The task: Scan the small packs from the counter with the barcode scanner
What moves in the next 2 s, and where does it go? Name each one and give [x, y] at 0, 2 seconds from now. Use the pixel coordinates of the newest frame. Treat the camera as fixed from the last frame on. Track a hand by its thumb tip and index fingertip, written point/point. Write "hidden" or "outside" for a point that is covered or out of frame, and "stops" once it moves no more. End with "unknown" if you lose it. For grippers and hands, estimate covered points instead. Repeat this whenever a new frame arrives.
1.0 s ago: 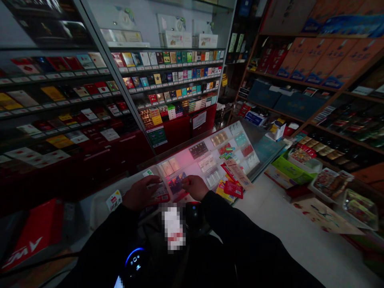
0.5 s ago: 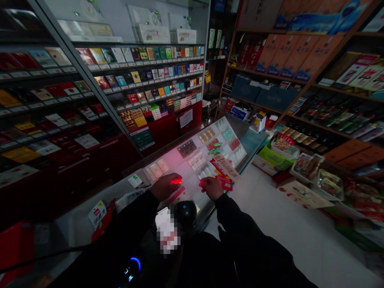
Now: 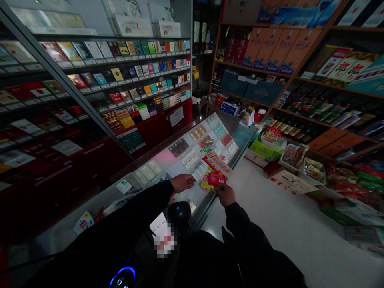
yellow and pink snack packet: [207, 182] [171, 184]
left hand: [192, 187]/[195, 183] [165, 184]/[169, 180]
right hand: [216, 188]/[215, 189] [186, 190]/[179, 184]

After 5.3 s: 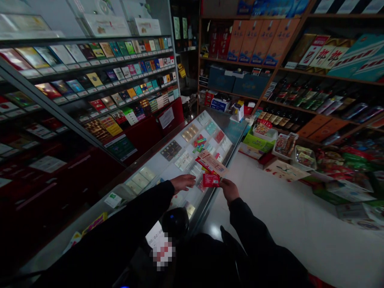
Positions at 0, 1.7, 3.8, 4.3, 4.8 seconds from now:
red and white snack pouch: [211, 181] [187, 181] [81, 251] [76, 259] [71, 268]
left hand: [197, 185]/[197, 179] [184, 182]/[179, 181] [74, 246]/[70, 243] [124, 210]/[123, 204] [169, 194]/[170, 189]
right hand: [220, 183]/[219, 181] [194, 190]/[197, 192] [115, 235]/[115, 234] [138, 208]/[141, 208] [181, 182]/[182, 176]

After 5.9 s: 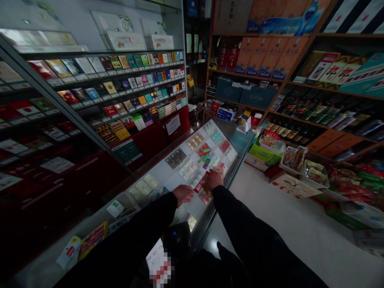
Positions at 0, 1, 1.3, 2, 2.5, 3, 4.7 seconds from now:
long red snack stick packet: [202, 183] [194, 188] [187, 201] [185, 208] [184, 208] [177, 207] hidden
right hand: [207, 177]/[207, 173] [204, 181]/[204, 181] [202, 189]/[202, 193] [202, 198]/[201, 200] [201, 200]/[200, 200] [194, 198]/[193, 198] [151, 207]/[153, 209]

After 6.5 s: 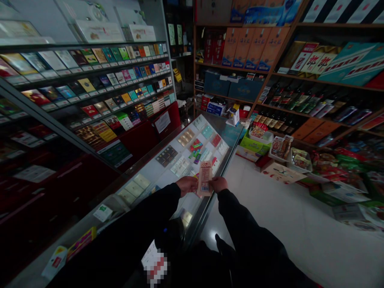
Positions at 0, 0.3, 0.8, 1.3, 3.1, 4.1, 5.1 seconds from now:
beige snack packet: [205, 179] [200, 178] [179, 181] [165, 193] [64, 270] [70, 250] [70, 250]
left hand: [201, 185]/[198, 182] [196, 184]/[194, 181] [174, 190]/[171, 185] [158, 205]/[158, 199] [49, 281]/[42, 281] [141, 206]/[142, 200] [191, 184]/[194, 174]
right hand: [211, 183]/[211, 183] [206, 184]/[207, 184] [186, 187]/[188, 186] [174, 198]/[175, 197] [95, 258]/[95, 259] [167, 195]/[167, 193] [205, 190]/[207, 190]

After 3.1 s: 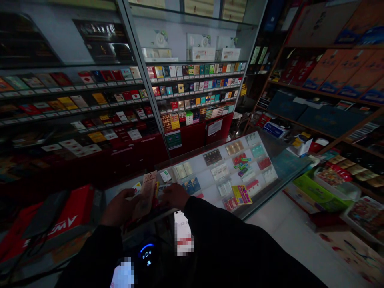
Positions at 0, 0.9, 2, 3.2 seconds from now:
beige snack packet: [146, 194] [151, 184] stops
yellow and pink snack packet: [242, 194] [242, 194] [243, 193] [214, 191]
left hand: [142, 195]/[136, 193] [198, 182]/[198, 178] [232, 189]/[237, 182] unknown
right hand: [161, 199]/[161, 200] [213, 186]/[213, 185] [246, 202]/[247, 203] [220, 198]/[220, 196]

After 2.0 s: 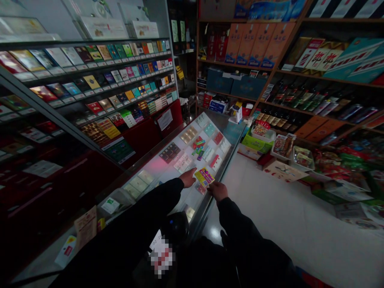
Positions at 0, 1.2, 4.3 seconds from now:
yellow and pink snack packet: [204, 178] [175, 193] [75, 255]
right hand: [209, 185]/[210, 185] [183, 197]/[183, 194] [193, 157]/[196, 147]

